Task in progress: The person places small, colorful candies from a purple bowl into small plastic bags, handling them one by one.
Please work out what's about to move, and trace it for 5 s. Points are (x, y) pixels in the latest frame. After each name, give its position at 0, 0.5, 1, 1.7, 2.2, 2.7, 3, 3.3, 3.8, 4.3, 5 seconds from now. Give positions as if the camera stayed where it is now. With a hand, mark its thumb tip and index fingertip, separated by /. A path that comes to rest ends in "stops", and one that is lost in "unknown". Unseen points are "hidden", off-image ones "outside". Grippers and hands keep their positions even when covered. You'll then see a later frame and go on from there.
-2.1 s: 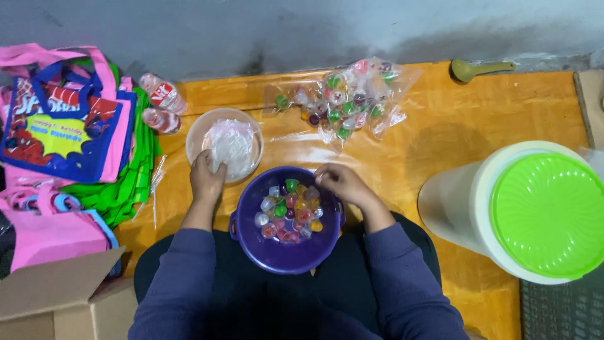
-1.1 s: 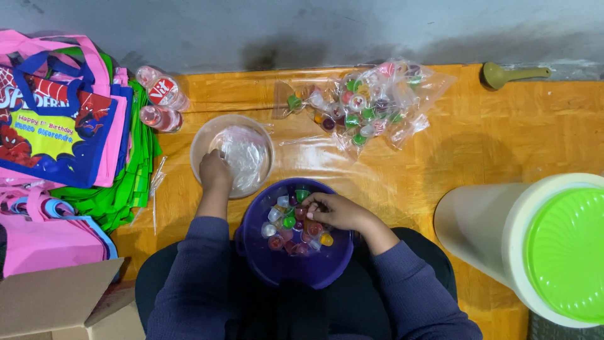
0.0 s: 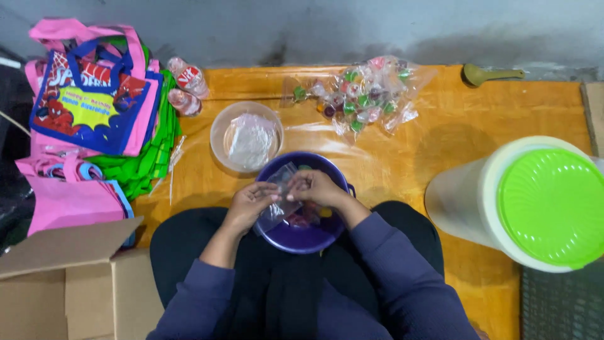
small clear plastic bag: (278, 196) (283, 213) (284, 216) (289, 212) (268, 249) (257, 220) (260, 220) (268, 207) (277, 209) (271, 204) (269, 206)
left hand: (279, 197)/(276, 183) (278, 204)/(273, 211) (278, 212)/(275, 212) (288, 226)/(281, 192) (288, 243)/(297, 224) (255, 217)/(269, 186) (261, 213)/(271, 190) (281, 218)/(266, 184) (288, 223)/(282, 197) (279, 210)/(267, 190) (275, 209)/(263, 190)
right hand: (290, 199)/(286, 186) (293, 197)/(290, 192) (303, 197)/(303, 197) (292, 200)/(297, 204) (284, 264)/(292, 250) (306, 222)/(302, 218) (293, 236)/(294, 229) (293, 221)/(295, 213) (285, 202)/(284, 197) (316, 206)/(307, 195) (304, 230)/(305, 226)

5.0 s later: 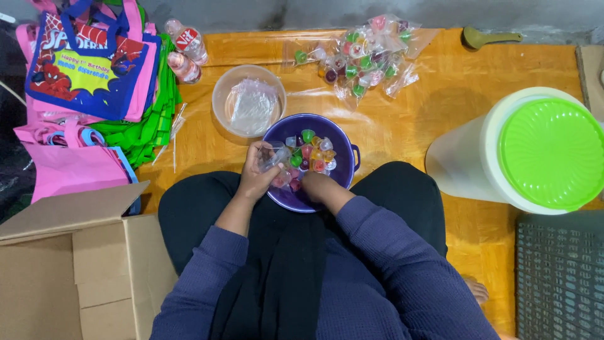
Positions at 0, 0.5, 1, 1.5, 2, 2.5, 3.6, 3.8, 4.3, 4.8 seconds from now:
small clear plastic bag: (276, 162) (273, 161) (273, 161) (275, 162) (275, 162) (284, 163) (291, 162) (290, 160) (288, 164) (291, 167)
left hand: (282, 165)/(269, 147) (280, 164)/(267, 145) (280, 164)/(267, 146) (281, 166)/(269, 147) (281, 166)/(270, 147) (292, 178)/(275, 153) (277, 156)/(278, 150) (276, 157)/(277, 151) (284, 160)/(283, 155) (285, 162)/(284, 158)
right hand: (308, 193)/(308, 189) (308, 187)/(304, 180) (304, 200)/(305, 188) (306, 188)/(301, 171) (298, 190)/(296, 186) (287, 169)/(284, 144) (310, 152)/(310, 146) (308, 156)/(307, 145) (301, 159)/(301, 153) (304, 160)/(303, 154)

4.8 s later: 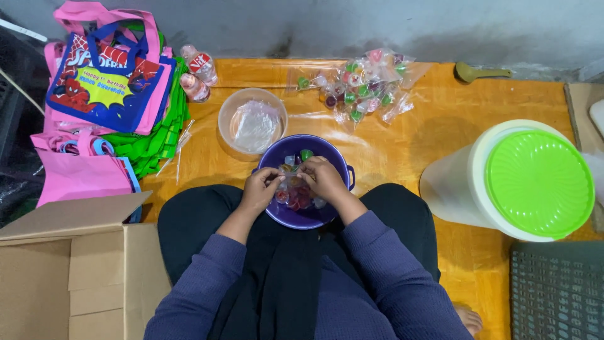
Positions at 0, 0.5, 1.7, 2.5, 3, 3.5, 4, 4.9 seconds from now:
small clear plastic bag: (290, 184) (288, 184) (292, 174) (335, 65) stops
left hand: (284, 178)/(282, 174) (286, 179)/(287, 177) (274, 170)/(275, 163) (246, 131)/(241, 121) (244, 135)/(245, 131) (240, 140)/(241, 132) (248, 130)/(246, 135) (244, 119)/(246, 121)
right hand: (301, 177)/(301, 172) (294, 179)/(292, 177) (314, 163)/(313, 161) (300, 188)/(297, 184) (304, 182)/(303, 177) stops

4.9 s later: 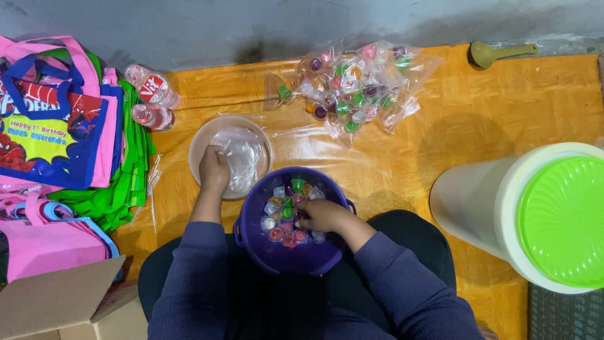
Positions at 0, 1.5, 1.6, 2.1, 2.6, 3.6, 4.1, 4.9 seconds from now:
small clear plastic bag: (236, 159) (281, 235) (280, 238) (276, 270) (265, 310) (250, 254) (248, 242) (268, 238)
pink jelly candy cup: hidden hidden hidden hidden hidden hidden (297, 232) (314, 222)
left hand: (219, 152)/(222, 151) (268, 237)/(261, 232) (257, 241)/(255, 232) (241, 276)/(255, 275) (297, 312)/(296, 268) (259, 249)/(253, 217) (262, 244)/(245, 210) (294, 254)/(264, 216)
right hand: (298, 224)/(298, 214) (297, 235)/(302, 229) (304, 234)/(306, 231) (292, 265)/(290, 256) (286, 331)/(272, 324) (297, 257)/(293, 240) (300, 213)/(286, 226) (350, 201)/(306, 202)

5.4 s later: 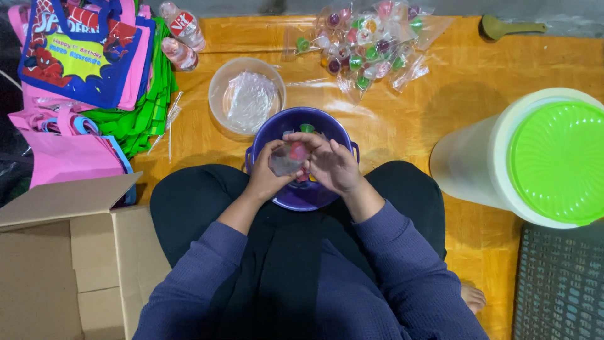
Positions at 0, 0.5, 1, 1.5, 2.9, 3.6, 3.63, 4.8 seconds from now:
small clear plastic bag: (286, 160) (269, 156) (260, 159) (264, 159) (285, 158) stops
white jelly candy cup: (291, 164) (280, 167) (269, 170) (269, 174) hidden hidden hidden hidden
pink jelly candy cup: (297, 151) (277, 156) (260, 159) (264, 163) hidden hidden hidden hidden
left hand: (303, 177)/(285, 143) (280, 151)/(260, 131) (248, 141)/(242, 126) (253, 144)/(249, 129) (276, 170)/(272, 154) (272, 157)/(273, 153) (272, 158)/(273, 153) (272, 153)/(273, 148)
right hand: (338, 138)/(291, 132) (316, 151)/(313, 150) (306, 196)/(307, 192) (295, 169)/(293, 172) (296, 162)/(301, 158) (301, 159)/(301, 152) (301, 158)/(301, 152) (299, 154)/(302, 152)

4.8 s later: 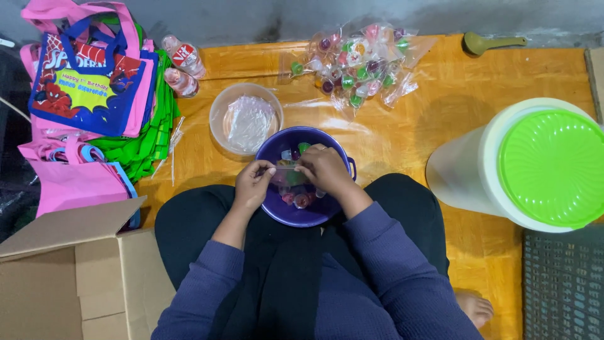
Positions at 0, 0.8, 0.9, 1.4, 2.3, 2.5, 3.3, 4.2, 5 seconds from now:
small clear plastic bag: (288, 175) (328, 102) (339, 45) stops
small clear plastic bag: hidden hidden hidden hidden (253, 119) (240, 116) (282, 159) (285, 180) (284, 198)
green jelly candy cup: (293, 177) (322, 113) (338, 47) stops
left hand: (272, 169)/(273, 165) (254, 161)/(256, 158) (254, 161)/(254, 157) (239, 131)/(226, 118) (247, 126)/(248, 125) (240, 113)/(245, 118) (283, 167)/(280, 154) (264, 177)/(257, 175) (295, 217)/(292, 184)
right hand: (298, 169)/(300, 167) (354, 100)/(362, 91) (395, 85)/(414, 78) (339, 117)/(336, 110) (313, 133)/(308, 127) (312, 132)/(307, 127) (291, 162)/(292, 147) (307, 172)/(311, 166) (298, 215)/(289, 211)

